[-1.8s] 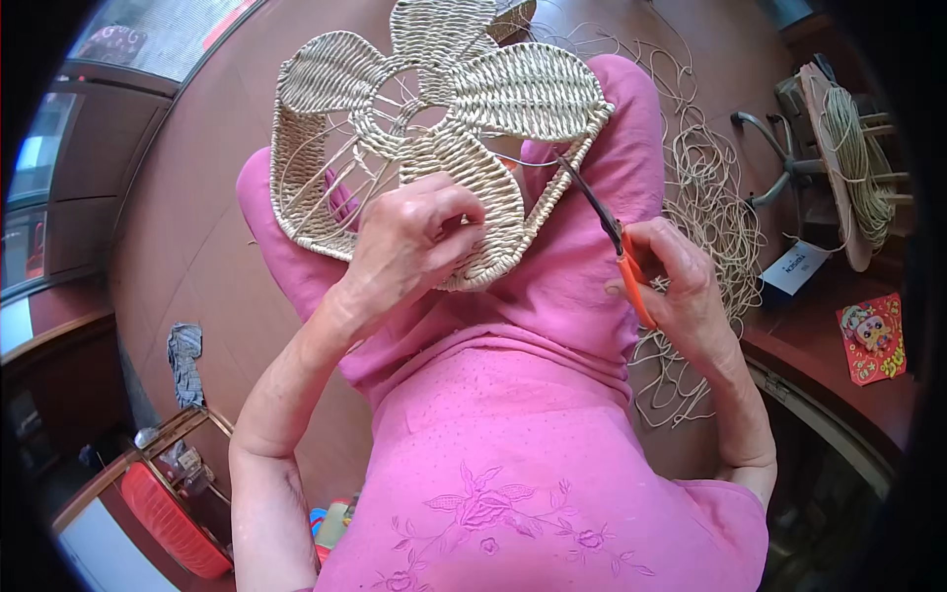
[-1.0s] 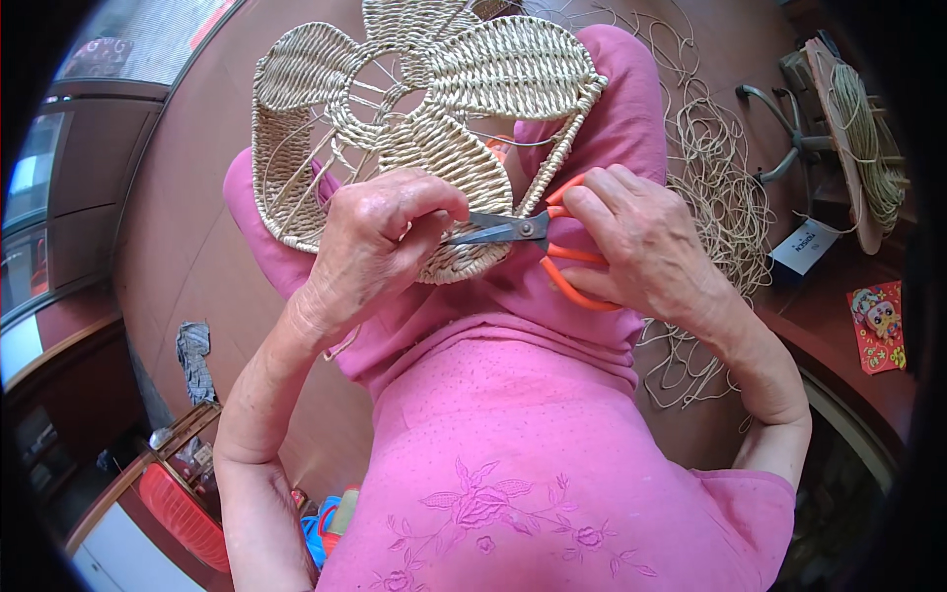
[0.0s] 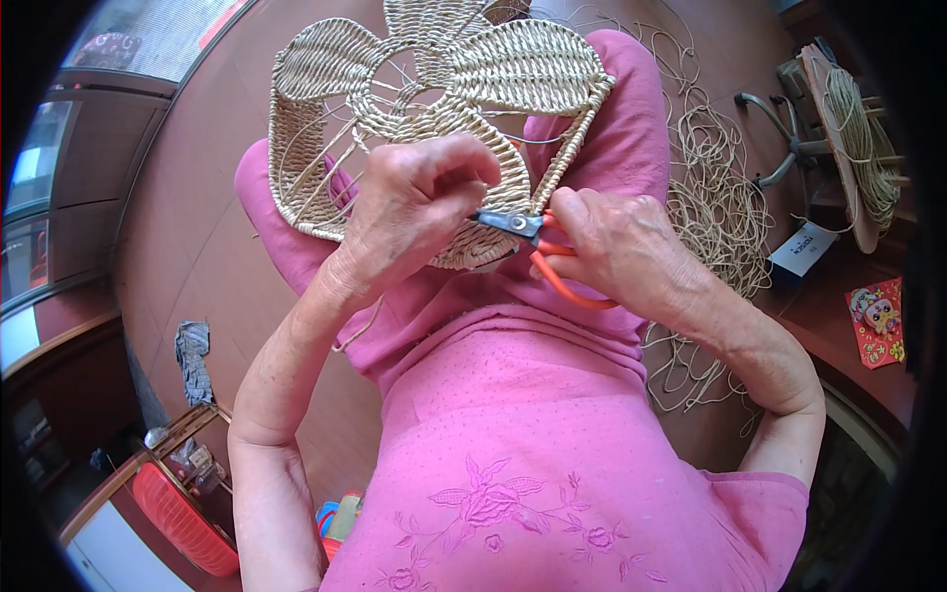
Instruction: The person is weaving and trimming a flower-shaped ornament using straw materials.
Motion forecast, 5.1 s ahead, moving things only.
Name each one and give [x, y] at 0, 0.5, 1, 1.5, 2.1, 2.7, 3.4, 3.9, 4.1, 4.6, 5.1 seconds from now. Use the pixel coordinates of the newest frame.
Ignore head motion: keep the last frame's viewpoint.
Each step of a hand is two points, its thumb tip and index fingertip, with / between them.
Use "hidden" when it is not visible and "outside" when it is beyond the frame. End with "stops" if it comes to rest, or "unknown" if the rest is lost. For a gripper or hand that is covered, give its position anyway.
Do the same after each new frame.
flower-shaped woven straw basket: [426, 111] [426, 119] [437, 98] [441, 99] [435, 101] [422, 107] [416, 105] [413, 104] [415, 108] [403, 100] [425, 91]
orange-handled scissors: [536, 228] [566, 311] [541, 289] [539, 295] [532, 296] [520, 293] [523, 308] [491, 267] [503, 293] [684, 229] hidden
short piece of straw cord: [367, 323] [410, 267] [336, 338] [341, 340] [337, 330] [343, 338] [336, 347] [338, 351] [388, 307] [294, 299] [294, 299]
left hand: [473, 185]/[488, 175] [423, 286]/[403, 267] [444, 273]/[438, 268] [434, 259]/[439, 250] [403, 220]/[412, 206] [393, 223]/[419, 215] [398, 243]/[411, 231] [430, 281]/[429, 271] [359, 294]/[363, 282] [483, 233]/[474, 173] [515, 209]/[506, 195]
right hand: [544, 260]/[572, 221] [559, 331]/[581, 336] [525, 306]/[559, 334] [522, 315]/[565, 335] [516, 312]/[554, 333] [494, 299]/[536, 344] [497, 313]/[534, 348] [467, 263]/[504, 314] [484, 302]/[527, 340] [675, 218]/[673, 235] [620, 262]/[619, 274]

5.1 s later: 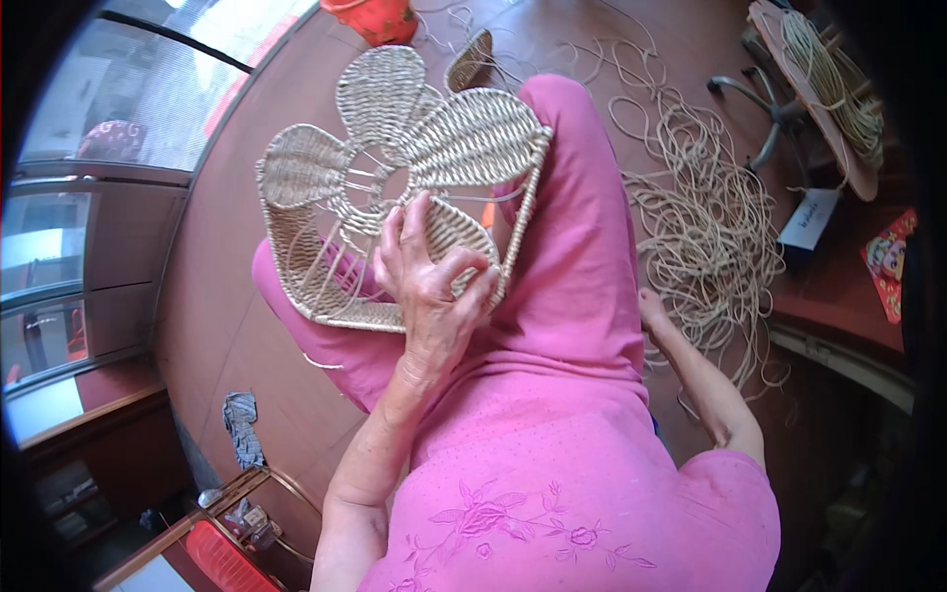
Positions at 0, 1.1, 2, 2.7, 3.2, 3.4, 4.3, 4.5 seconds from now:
flower-shaped woven straw basket: [397, 189] [398, 199] [390, 196] [391, 200] [386, 206] [388, 208] [400, 198] [401, 200]
orange-handled scissors: hidden [623, 280] [575, 317] [534, 314] [521, 308] [530, 311] [686, 242] [676, 257]
left hand: [493, 275]/[482, 265] [481, 255]/[484, 240] [505, 252]/[508, 245] [511, 252]/[514, 244] [513, 227]/[520, 222] [461, 239]/[465, 227] [485, 272]/[487, 261] [483, 267]/[481, 248]
right hand: [629, 288]/[630, 299] [614, 317]/[641, 283] [562, 338]/[612, 351] [521, 297]/[535, 363] [516, 292]/[520, 351] [523, 296]/[531, 354] [692, 228]/[674, 260] [678, 240]/[665, 267]

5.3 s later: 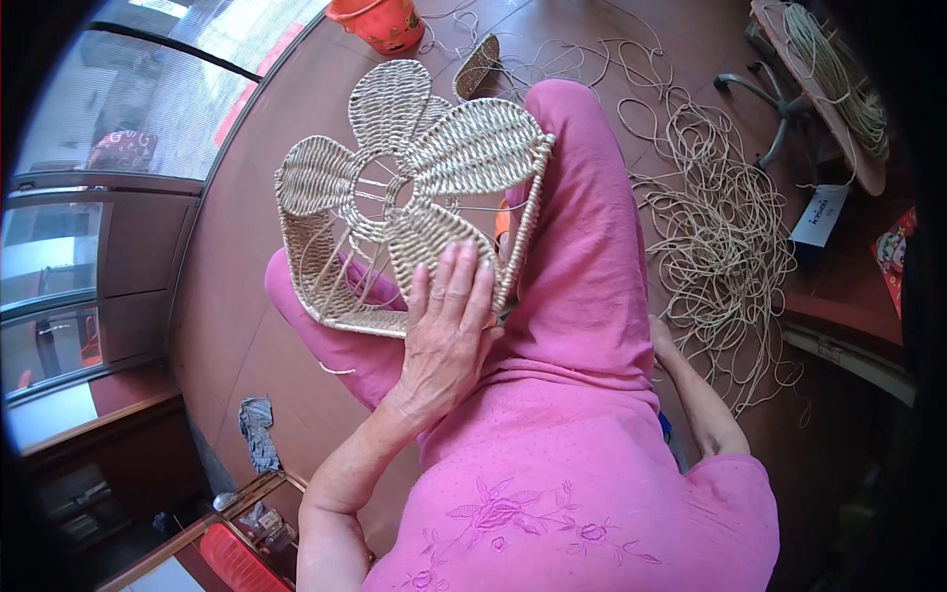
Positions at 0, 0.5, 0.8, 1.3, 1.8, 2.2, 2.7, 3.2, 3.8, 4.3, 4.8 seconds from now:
flower-shaped woven straw basket: [402, 200] [412, 194] [427, 200] [422, 194] [416, 199] [414, 198] [411, 194] [410, 195] [421, 191] [421, 191] [425, 200]
orange-handled scissors: hidden hidden [697, 224] [526, 184] [499, 165] [489, 185] [478, 188] [474, 188] [690, 147] [662, 275] hidden
left hand: [505, 327]/[496, 270] [407, 219]/[397, 193] [421, 213]/[417, 212] [417, 202]/[416, 201] [411, 196]/[416, 191] [415, 190]/[415, 185] [419, 185]/[416, 182] [422, 181]/[418, 178] [247, 178]/[237, 149] [401, 229]/[400, 201] [415, 311]/[399, 273]
right hand: [637, 317]/[643, 327] [640, 309]/[645, 316] [685, 218]/[689, 230] [551, 218]/[550, 158] [525, 182]/[557, 136] [502, 206]/[530, 160] [499, 201]/[518, 164] [488, 209]/[517, 170] [669, 162]/[717, 172] [652, 269]/[669, 277] [622, 114]/[626, 92]

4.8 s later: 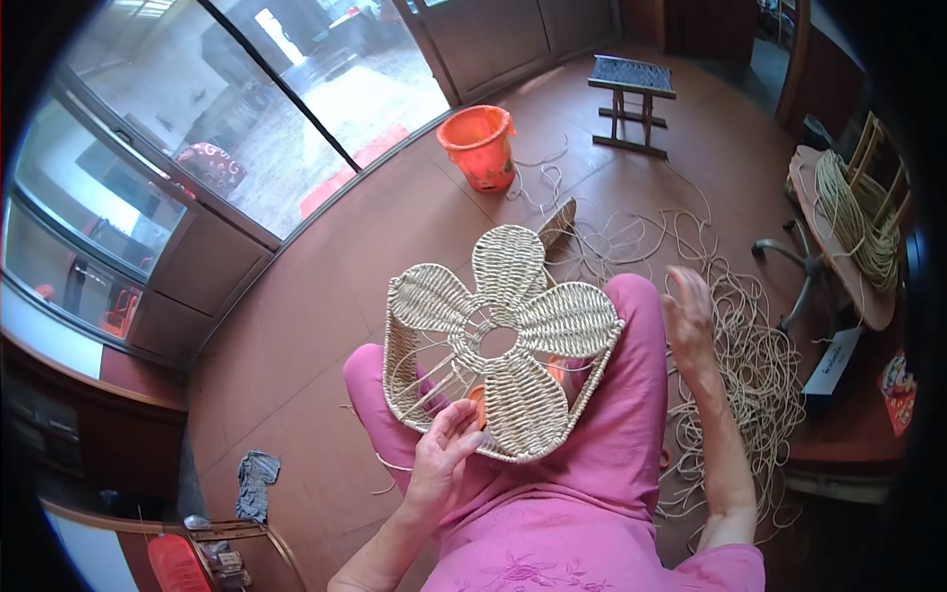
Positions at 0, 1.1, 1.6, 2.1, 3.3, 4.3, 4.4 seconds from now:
flower-shaped woven straw basket: [497, 345] [497, 346] [493, 333] [485, 329] [483, 334] stops
long straw cord: hidden hidden hidden hidden hidden [730, 380] [723, 352]
left hand: [478, 432]/[468, 400] [449, 317]/[456, 336] [437, 306]/[438, 320] [431, 310]/[425, 292] [445, 325]/[442, 310] [456, 343]/[452, 321] [458, 344]/[454, 322]
right hand: [662, 298]/[669, 277] [496, 443]/[508, 419] [505, 426]/[519, 399] [478, 321]/[463, 304] [465, 335]/[461, 316] [728, 376]/[729, 372] [723, 350]/[723, 343]

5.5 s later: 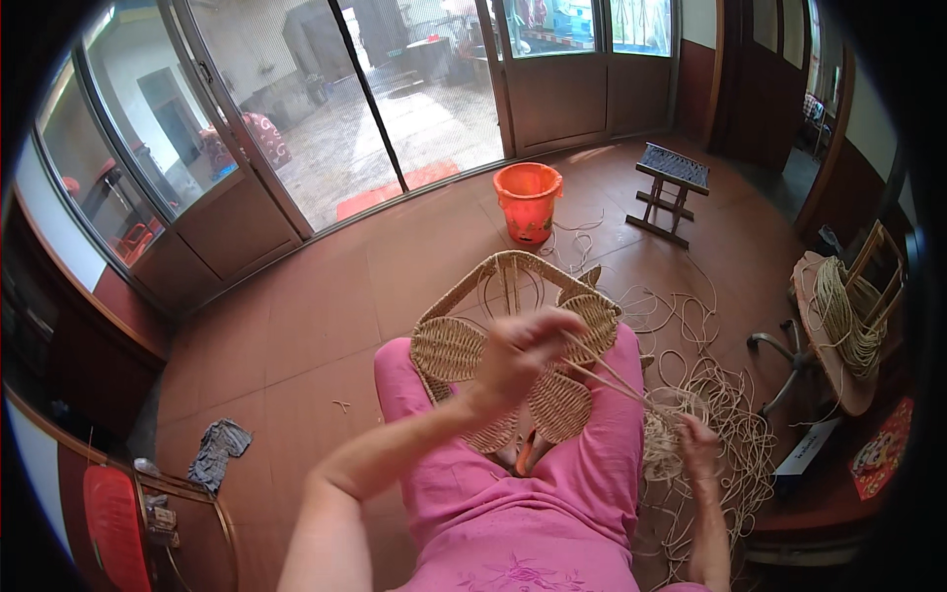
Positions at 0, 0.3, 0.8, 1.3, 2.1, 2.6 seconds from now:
long straw cord: [621, 385] [593, 388] [587, 394] [636, 449] [547, 426] [478, 450]
left hand: [570, 342]/[583, 326] [477, 352]/[484, 339] [527, 333]/[532, 332] [525, 316]/[538, 306] [281, 310]/[294, 315] [259, 338]/[260, 347]
right hand: [682, 426]/[682, 419] [753, 408]/[756, 404] [689, 456]/[688, 456] [858, 402]/[861, 391] [825, 397]/[831, 385] [792, 408]/[787, 409]

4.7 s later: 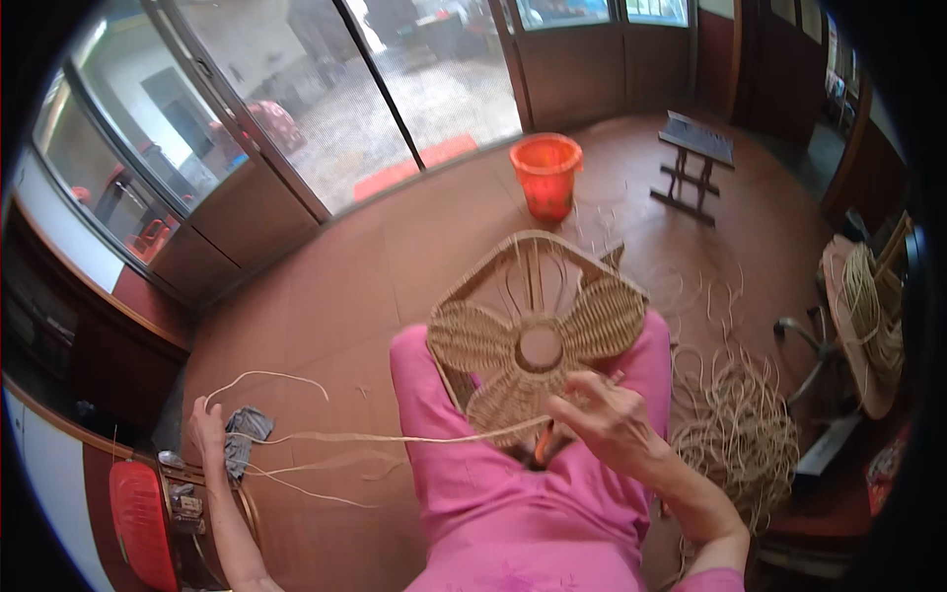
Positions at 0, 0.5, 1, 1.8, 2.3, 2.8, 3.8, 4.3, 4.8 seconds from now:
long straw cord: [414, 438] [510, 394] [573, 346] [551, 309] [509, 375] [508, 380] [492, 251] [585, 439] [586, 442]
left hand: [213, 399]/[209, 395] [528, 397]/[536, 385] [550, 316]/[552, 294] [497, 272]/[488, 237] [464, 221]/[433, 180] [511, 270]/[483, 214] [312, 233]/[318, 224] [462, 292]/[468, 290] [482, 290]/[474, 260]
right hand: [571, 410]/[559, 398] [564, 356]/[564, 338] [589, 289]/[595, 273] [559, 287]/[565, 277] [539, 285]/[543, 280] [538, 308]/[534, 296] [662, 238]/[631, 222] [512, 297]/[502, 279] [524, 296]/[514, 283]

